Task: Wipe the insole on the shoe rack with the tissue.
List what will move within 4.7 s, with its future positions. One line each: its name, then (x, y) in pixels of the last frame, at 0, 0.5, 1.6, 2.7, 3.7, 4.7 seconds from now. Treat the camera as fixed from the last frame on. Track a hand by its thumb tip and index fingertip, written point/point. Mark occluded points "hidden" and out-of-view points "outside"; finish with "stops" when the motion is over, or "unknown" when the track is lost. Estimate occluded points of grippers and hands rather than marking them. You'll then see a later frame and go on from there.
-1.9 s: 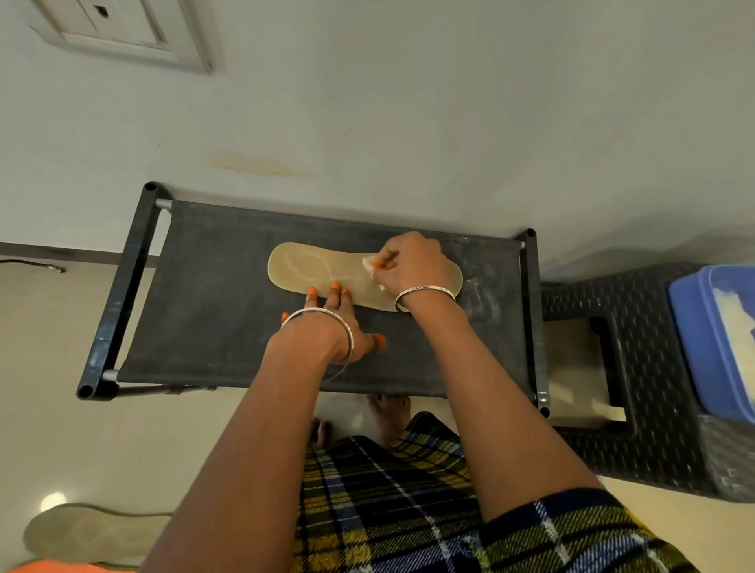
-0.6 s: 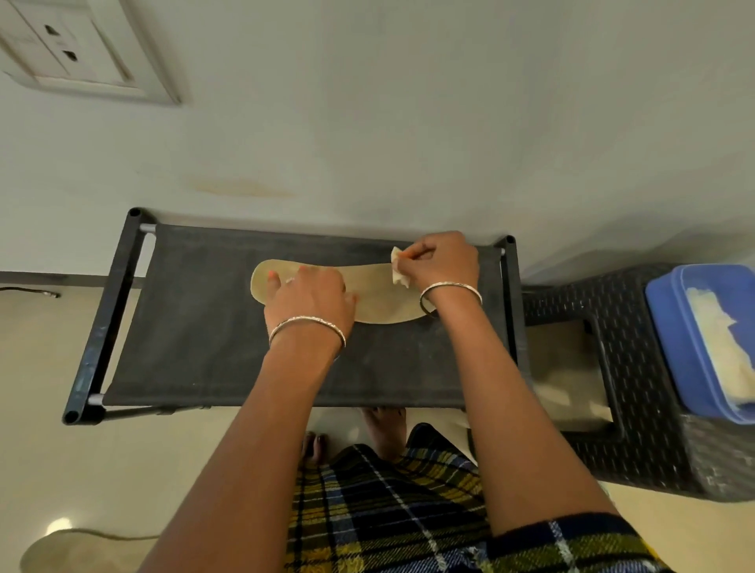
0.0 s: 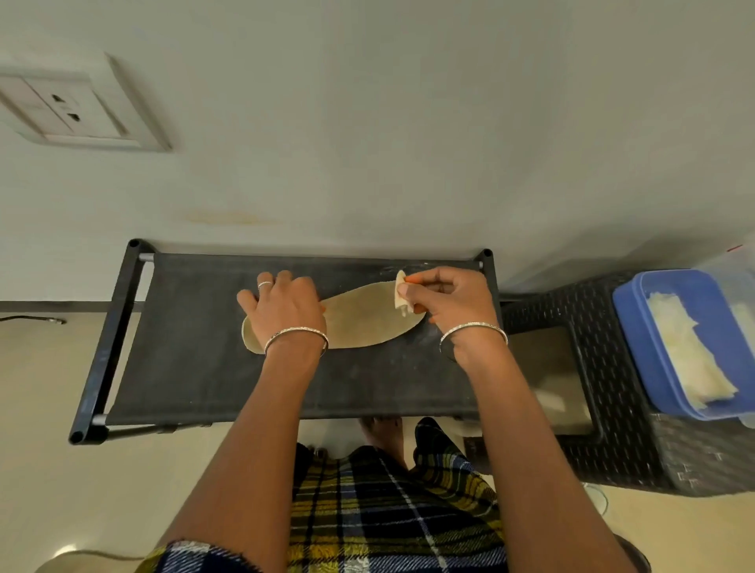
beige shoe insole: (340, 319) (327, 288) (323, 315) stops
small crumpled white tissue: (402, 294) (402, 309) (377, 303) (382, 301) (350, 313) (371, 294)
left hand: (309, 300)/(309, 298) (319, 324)/(318, 324) (369, 388)/(340, 324) (367, 381)/(339, 326) (367, 374)/(340, 327) (360, 376)/(334, 327)
right hand: (403, 291)/(406, 284) (404, 308)/(408, 305) (378, 300)/(378, 304) (393, 303)/(385, 298) (351, 319)/(352, 319) (375, 295)/(370, 288)

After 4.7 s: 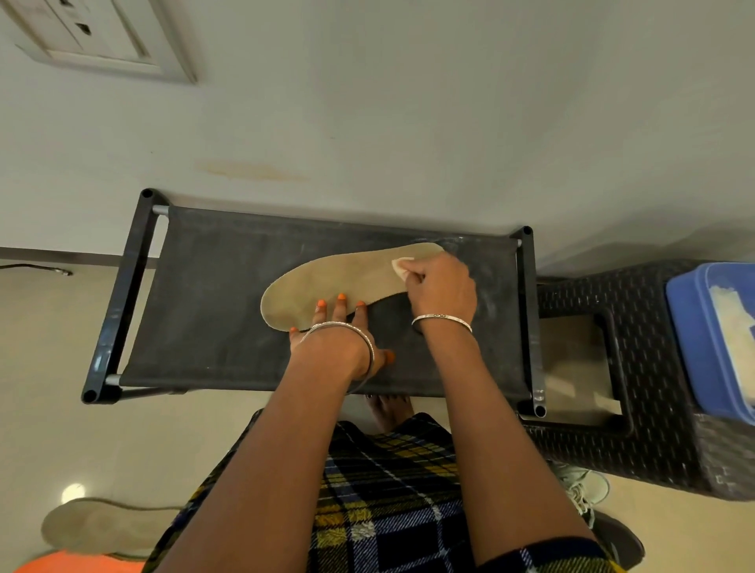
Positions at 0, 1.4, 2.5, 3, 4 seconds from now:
small crumpled white tissue: (401, 267) (368, 282) (392, 260) (362, 269) (390, 252)
right hand: (406, 268)/(400, 260) (375, 292)/(371, 288) (400, 263)/(394, 256) (371, 274)/(364, 270) (403, 256)/(394, 254)

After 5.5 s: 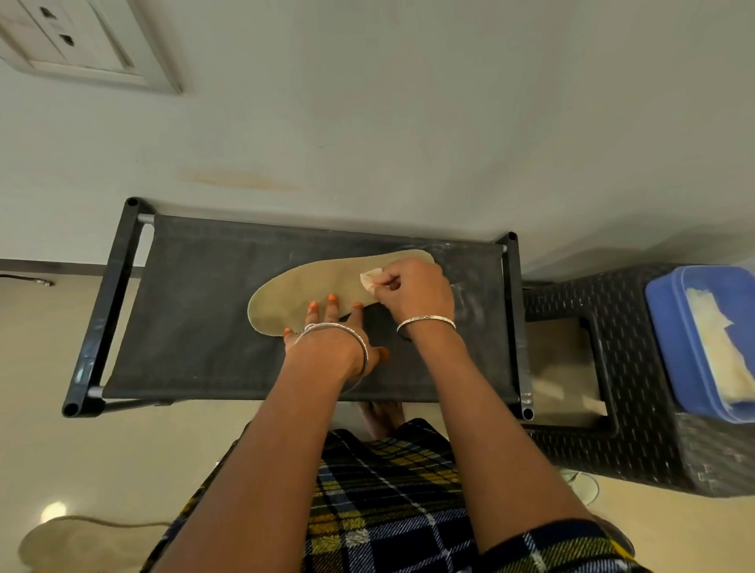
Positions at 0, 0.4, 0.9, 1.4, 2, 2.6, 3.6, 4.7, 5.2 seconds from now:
small crumpled white tissue: (370, 279) (358, 282) (361, 276) (380, 266) (389, 259) (357, 265) (399, 270) (417, 278) (400, 278)
left hand: (379, 350)/(355, 300) (379, 350)/(356, 299) (374, 350)/(353, 299) (367, 351)/(348, 304) (369, 348)/(350, 299) (376, 350)/(364, 297) (382, 348)/(362, 298) (385, 349)/(362, 299) (394, 344)/(369, 295)
right hand: (381, 284)/(381, 288) (367, 288)/(365, 290) (370, 278)/(367, 272) (388, 268)/(383, 264) (396, 264)/(392, 261) (365, 268)/(360, 264) (406, 275)/(405, 274) (418, 280)/(423, 280) (406, 283)/(407, 282)

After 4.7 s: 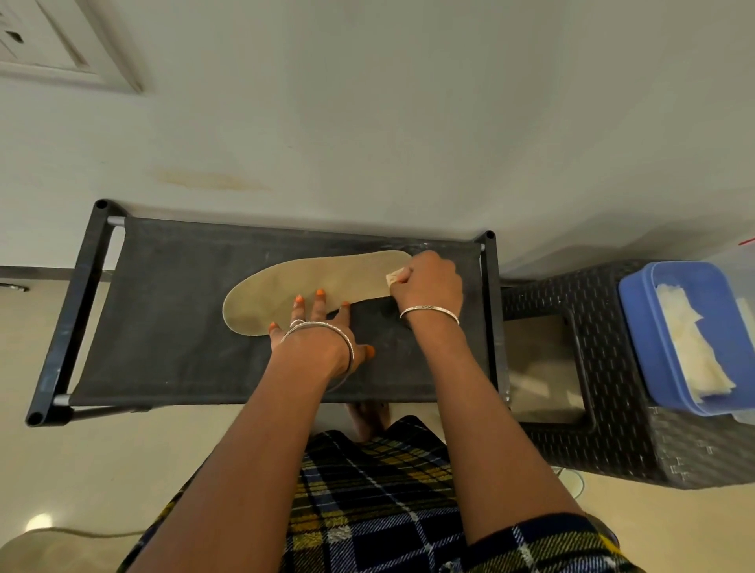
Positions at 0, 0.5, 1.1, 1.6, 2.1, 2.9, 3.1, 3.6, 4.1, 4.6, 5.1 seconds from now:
small crumpled white tissue: (396, 278) (380, 278) (385, 259) (381, 256) (388, 254) (399, 278) (406, 262) (408, 270) (407, 256) (430, 255) (428, 250)
right hand: (398, 280)/(403, 280) (386, 283)/(387, 283) (391, 262)/(391, 255) (389, 260)/(385, 252) (395, 255)/(395, 253) (410, 273)/(413, 270) (409, 264)/(414, 264) (410, 268)/(418, 266) (410, 258)/(412, 251) (427, 250)/(432, 249) (423, 249)/(438, 239)

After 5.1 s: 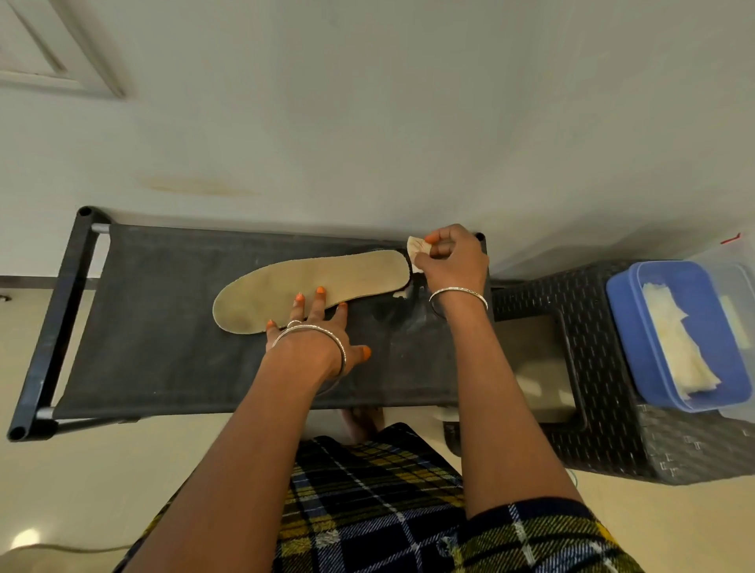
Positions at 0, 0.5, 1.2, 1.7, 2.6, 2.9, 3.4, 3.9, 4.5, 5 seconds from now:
beige shoe insole: (309, 286) (309, 287) (290, 273) (283, 276) (297, 285) stops
small crumpled white tissue: (416, 252) (390, 293) (401, 306) (409, 295) (383, 285) (373, 297) (392, 301) (384, 271) (390, 263) (401, 252)
left hand: (362, 349)/(341, 301) (362, 350)/(340, 303) (348, 343)/(312, 295) (338, 349)/(304, 298) (354, 356)/(328, 306) (353, 356)/(327, 306) (356, 355)/(329, 307) stops
right hand: (411, 251)/(426, 241) (394, 292)/(392, 282) (395, 303)/(408, 298) (406, 288)/(423, 285) (382, 282)/(388, 278) (368, 293)/(380, 286) (383, 297)/(408, 283) (402, 267)/(391, 264) (395, 268)/(391, 266) (392, 244)/(398, 242)

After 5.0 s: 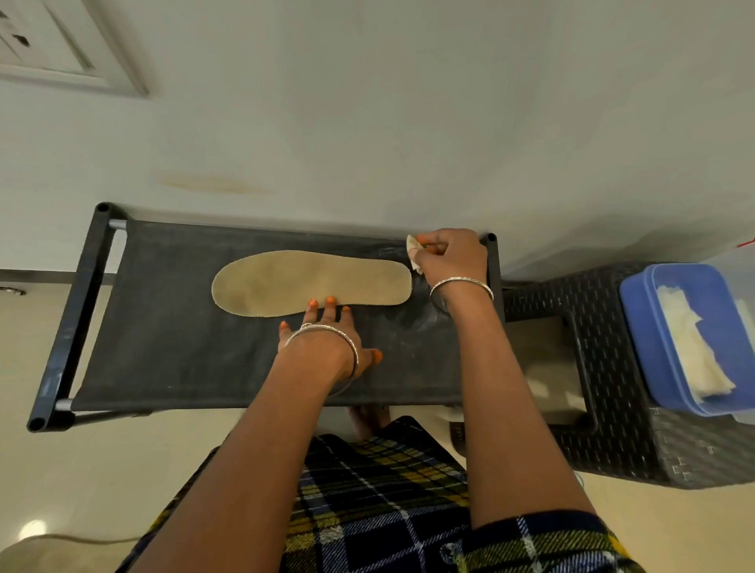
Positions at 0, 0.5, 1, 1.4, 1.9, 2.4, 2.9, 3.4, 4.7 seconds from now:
small crumpled white tissue: (414, 252) (385, 312) (402, 274) (423, 296) (429, 253) (403, 272) (393, 277) (386, 293) (385, 274)
left hand: (372, 351)/(344, 303) (372, 351)/(344, 302) (378, 348)/(353, 300) (387, 333)/(374, 302) (383, 308)/(383, 312) (381, 300)/(376, 302) (331, 339)/(340, 344) (345, 344)/(332, 309) (354, 357)/(319, 303)
right hand: (406, 243)/(411, 241) (387, 316)/(395, 303) (402, 274)/(399, 268) (416, 295)/(430, 289) (427, 248)/(430, 246) (413, 270)/(402, 265) (407, 277)/(392, 271) (383, 295)/(391, 288) (391, 277)/(390, 270)

